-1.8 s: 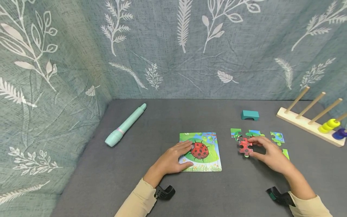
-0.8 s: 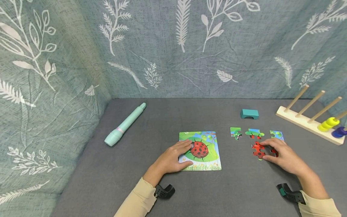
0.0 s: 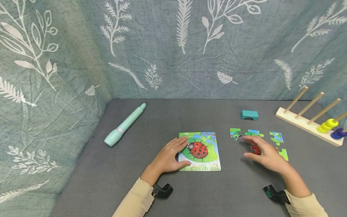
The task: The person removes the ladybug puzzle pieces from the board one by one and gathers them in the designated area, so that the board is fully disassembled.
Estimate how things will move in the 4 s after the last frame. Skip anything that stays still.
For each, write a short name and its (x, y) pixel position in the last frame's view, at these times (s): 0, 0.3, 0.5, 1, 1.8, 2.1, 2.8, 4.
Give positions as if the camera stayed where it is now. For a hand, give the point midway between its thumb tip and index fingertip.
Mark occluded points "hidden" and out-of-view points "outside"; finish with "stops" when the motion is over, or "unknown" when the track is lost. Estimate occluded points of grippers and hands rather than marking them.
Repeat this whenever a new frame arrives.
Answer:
right hand: (233, 144) (213, 145) (199, 146) (182, 147) (181, 151) (181, 150) (181, 150) (190, 146)

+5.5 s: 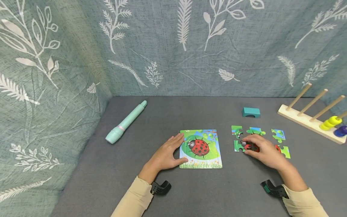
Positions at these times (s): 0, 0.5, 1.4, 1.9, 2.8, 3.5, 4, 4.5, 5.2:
lime green and white corner puzzle piece: (214, 162) (214, 162) (214, 162) (214, 162) (214, 162) (214, 158) (233, 155) (260, 159) (286, 168)
left hand: (179, 147) (179, 147) (183, 149) (197, 161) stops
right hand: (233, 145) (233, 145) (214, 151) (206, 156) (207, 158) (209, 157) (227, 154) (253, 158) (276, 167)

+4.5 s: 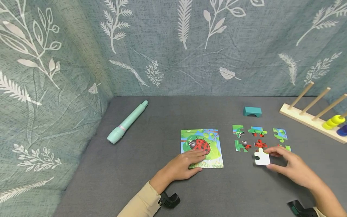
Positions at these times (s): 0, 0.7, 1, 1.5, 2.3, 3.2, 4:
lime green and white corner puzzle piece: (262, 158) (288, 167) stops
left hand: (196, 161) (198, 160) (198, 160) (198, 160) (197, 160) (186, 154) (186, 154)
right hand: (255, 157) (278, 166) (279, 167) (280, 165) (261, 153) (203, 150) (197, 157)

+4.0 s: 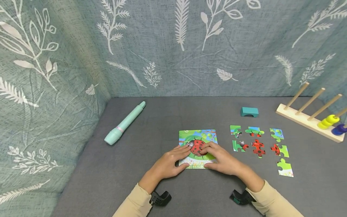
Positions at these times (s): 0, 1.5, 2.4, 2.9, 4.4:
green and white two-tab edge puzzle piece: (198, 163) (200, 157) (223, 154) (251, 160) (262, 167)
right hand: (194, 158) (195, 156) (217, 153) (242, 159) (251, 165)

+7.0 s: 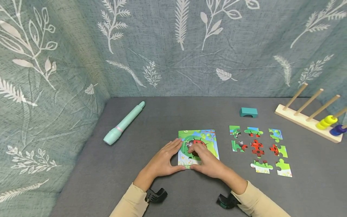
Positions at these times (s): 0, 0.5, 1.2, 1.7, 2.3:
pale green and white corner puzzle piece: (185, 160) (186, 159) (192, 157) (216, 157) (238, 161)
right hand: (182, 159) (182, 157) (187, 155) (210, 155) (231, 158)

